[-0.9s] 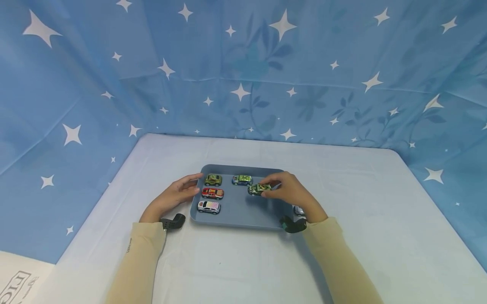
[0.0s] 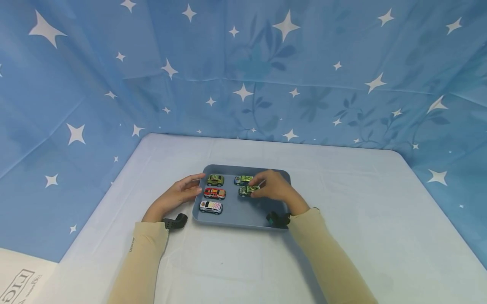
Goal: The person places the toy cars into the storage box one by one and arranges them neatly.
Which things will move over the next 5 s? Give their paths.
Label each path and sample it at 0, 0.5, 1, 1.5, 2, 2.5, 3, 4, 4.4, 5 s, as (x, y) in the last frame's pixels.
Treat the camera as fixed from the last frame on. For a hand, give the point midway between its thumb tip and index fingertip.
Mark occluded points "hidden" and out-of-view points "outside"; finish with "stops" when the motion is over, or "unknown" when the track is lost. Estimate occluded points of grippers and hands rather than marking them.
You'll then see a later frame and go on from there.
right hand: (254, 192) (250, 193) (248, 194) (251, 191) (256, 191) (266, 194) (279, 196) (306, 202) (310, 204) (310, 211)

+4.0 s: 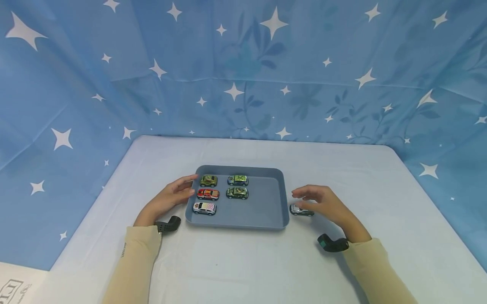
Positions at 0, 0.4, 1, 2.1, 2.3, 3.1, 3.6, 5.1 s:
white and black toy car: (301, 209) (301, 209) (302, 208) (303, 207) (301, 205) (282, 204) (271, 205) (238, 205)
right hand: (299, 200) (303, 202) (304, 209) (306, 209) (304, 208) (286, 208) (275, 209) (243, 207)

